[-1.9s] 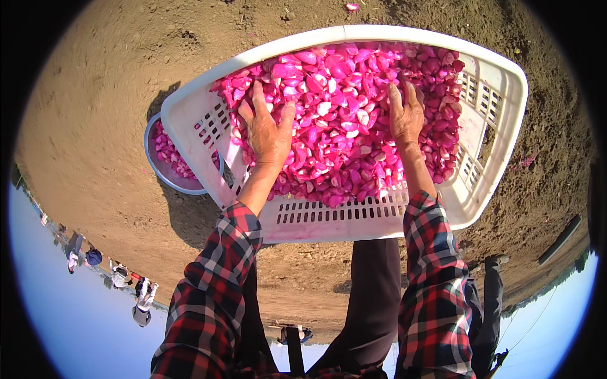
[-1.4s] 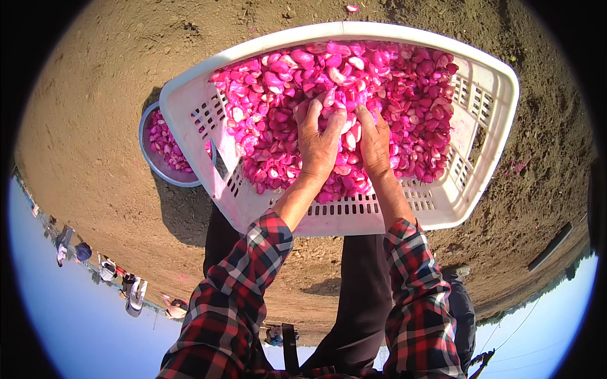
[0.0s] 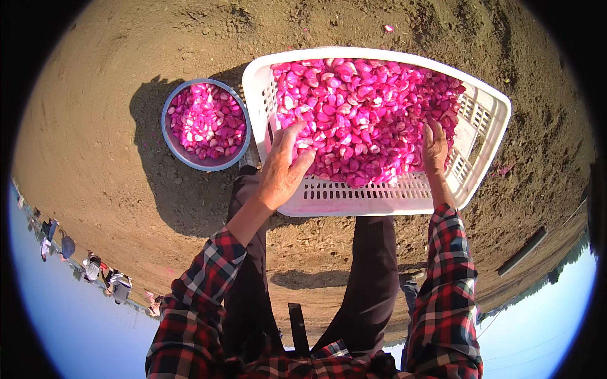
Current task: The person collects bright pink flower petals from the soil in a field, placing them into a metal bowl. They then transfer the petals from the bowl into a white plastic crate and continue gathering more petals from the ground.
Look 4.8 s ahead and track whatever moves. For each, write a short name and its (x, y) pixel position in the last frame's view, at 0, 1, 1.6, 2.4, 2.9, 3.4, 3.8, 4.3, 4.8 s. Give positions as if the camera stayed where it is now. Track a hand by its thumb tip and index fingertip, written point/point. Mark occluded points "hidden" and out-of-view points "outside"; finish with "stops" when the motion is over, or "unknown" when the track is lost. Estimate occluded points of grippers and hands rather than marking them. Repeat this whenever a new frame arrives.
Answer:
handful of pink cloves: hidden (371, 157) (238, 174) hidden hidden hidden hidden hidden hidden
handful of pink cloves: hidden hidden hidden hidden (365, 107) (366, 146) (245, 172) hidden hidden
left hand: (311, 151)/(303, 123) (365, 142)/(355, 125) (222, 173)/(214, 151) (324, 138)/(318, 105) (359, 96)/(337, 79) (359, 135)/(353, 124) (229, 173)/(221, 152) (190, 143)/(186, 139) (328, 131)/(309, 106)
right hand: (425, 122)/(432, 119) (383, 139)/(379, 127) (244, 154)/(243, 140) (423, 106)/(429, 102) (380, 98)/(389, 91) (378, 131)/(375, 122) (254, 164)/(258, 145) (207, 152)/(214, 132) (426, 118)/(432, 114)

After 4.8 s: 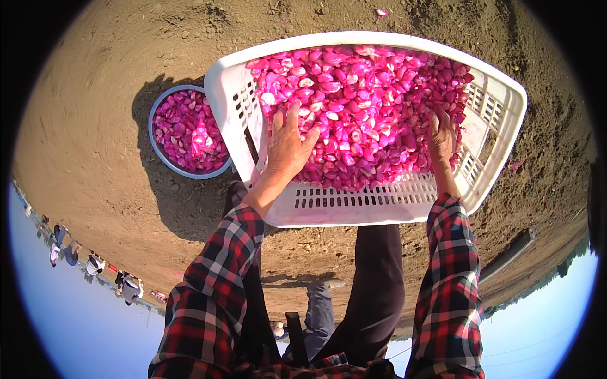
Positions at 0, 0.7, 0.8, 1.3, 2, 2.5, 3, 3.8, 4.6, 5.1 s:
handful of pink cloves: hidden (360, 144) (360, 154) (204, 180) hidden hidden hidden hidden hidden hidden
handful of pink cloves: hidden hidden hidden hidden hidden hidden (359, 136) (188, 162) hidden hidden
left hand: (318, 132)/(296, 105) (358, 136)/(351, 117) (359, 145)/(350, 123) (191, 171)/(179, 149) (172, 156)/(161, 143) (332, 128)/(311, 96) (363, 136)/(348, 111) (185, 164)/(171, 150) (188, 161)/(169, 144) (177, 158)/(168, 154)
right hand: (431, 112)/(437, 106) (375, 134)/(370, 124) (379, 141)/(369, 130) (217, 158)/(215, 146) (191, 162)/(185, 137) (421, 113)/(428, 110) (368, 126)/(369, 126) (192, 147)/(197, 138) (198, 133)/(189, 115) (221, 114)/(221, 95)

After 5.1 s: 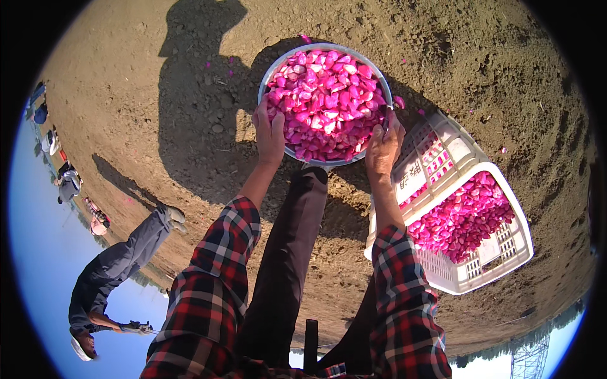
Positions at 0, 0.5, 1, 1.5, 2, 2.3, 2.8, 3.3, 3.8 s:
round metal bowl: (325, 105) (325, 105) (325, 105) (325, 105) (325, 105) (343, 129) (271, 162) (239, 274) outside
single pink clove: (399, 101) (404, 100) (412, 100) hidden hidden hidden hidden hidden hidden
single pink clove: (306, 39) (306, 39) (306, 39) (309, 40) (297, 91) hidden hidden hidden hidden
left hand: (282, 113)/(266, 97) (294, 106)/(284, 85) (267, 95)/(262, 82) (322, 50)/(305, 42) (283, 86)/(279, 79) (277, 102)/(277, 89) (189, 150)/(191, 143) (136, 263)/(138, 254) outside
right hand: (376, 123)/(388, 108) (404, 107)/(414, 104) (407, 101)/(412, 100) (395, 146)/(395, 140) (402, 161)/(406, 156) (391, 164)/(390, 160) (344, 203)/(352, 187) (338, 328)/(350, 302) outside

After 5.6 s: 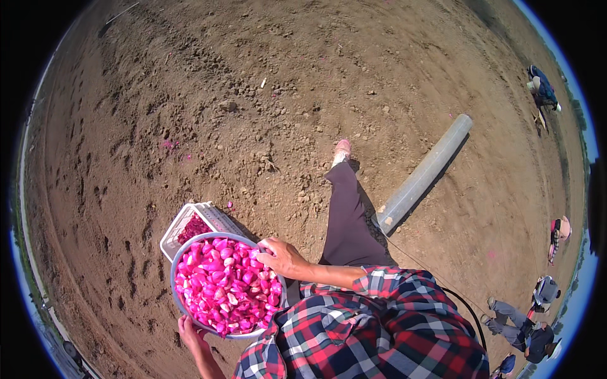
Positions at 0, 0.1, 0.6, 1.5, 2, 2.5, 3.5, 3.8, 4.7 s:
round metal bowl: (230, 286) (241, 241) (325, 86) (415, 35) (443, 25) (469, 29) (487, 33) (494, 36) (511, 49)
left hand: (187, 318)/(189, 316) (189, 279)/(190, 277) (242, 108)/(244, 115) (369, 10)/(365, 15) (407, 4)/(404, 7) (441, 6)/(438, 9) (468, 15)/(466, 17) (479, 21)/(478, 22) (500, 35)/(500, 36)
right hand: (257, 261)/(258, 250) (280, 209)/(280, 202) (371, 65)/(367, 69) (446, 48)/(444, 53) (466, 38)/(467, 41) (487, 40)/(487, 44) (499, 43)/(500, 45) (506, 49)/(505, 53) (520, 61)/(519, 63)

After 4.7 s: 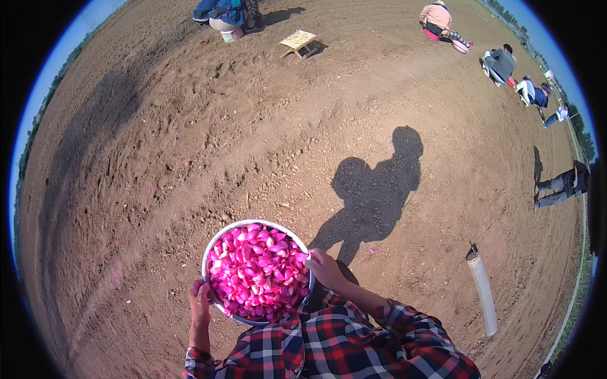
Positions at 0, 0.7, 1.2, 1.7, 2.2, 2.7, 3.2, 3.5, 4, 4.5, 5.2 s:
round metal bowl: (258, 272) (317, 132) (344, 63) (361, 30) (346, 18) (331, 1) outside (343, 3) (335, 12) (320, 26) (313, 27)
left hand: (206, 284)/(210, 285) (258, 141)/(259, 145) (307, 55)/(304, 60) (328, 23)/(326, 27) (318, 17)/(318, 19) (308, 0)/(307, 3) (321, 0)/(321, 2) (327, 6)/(326, 8) (321, 15)/(320, 19) (302, 31)/(301, 35) (289, 41)/(282, 41)
right hand: (305, 262)/(307, 257) (357, 139)/(355, 142) (380, 85)/(377, 89) (389, 47)/(386, 49) (371, 28)/(370, 31) (352, 10)/(351, 13) (356, 5)/(358, 8) (358, 7)/(360, 10) (352, 15)/(354, 18) (332, 26)/(334, 29) (334, 31)/(334, 34)

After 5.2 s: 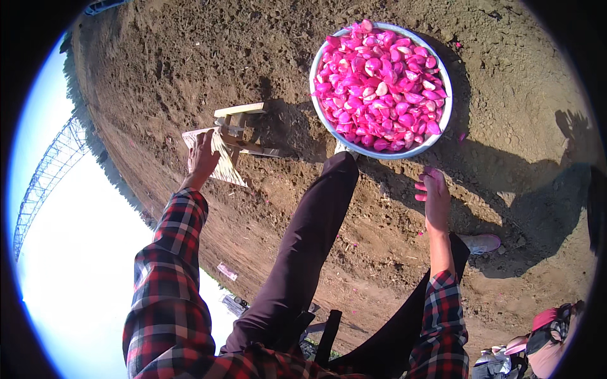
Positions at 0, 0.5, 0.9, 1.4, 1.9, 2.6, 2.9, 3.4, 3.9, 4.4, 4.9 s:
wooden folding stool with woven seat: (226, 147) (228, 146) (251, 177) (332, 256) (372, 251) (384, 245) (386, 238) (397, 239) (388, 236) stops
left hand: (214, 152)/(210, 130) (216, 144)/(219, 130) (239, 209)/(249, 198) (314, 272)/(321, 262) (350, 264)/(360, 258) (362, 261)/(372, 243) (356, 247)/(370, 233) (332, 195)/(338, 179) (293, 140)/(291, 121) (359, 75)/(350, 48) (363, 81)/(349, 54)
right hand: (427, 177)/(425, 169) (413, 230)/(412, 224) (418, 233)/(414, 228) (435, 240)/(431, 234) (462, 230)/(458, 228) (481, 177)/(478, 167) (512, 159)/(506, 144) (556, 282)/(565, 268) (547, 289)/(555, 278) (520, 201)/(523, 186) (393, 92)/(402, 79)

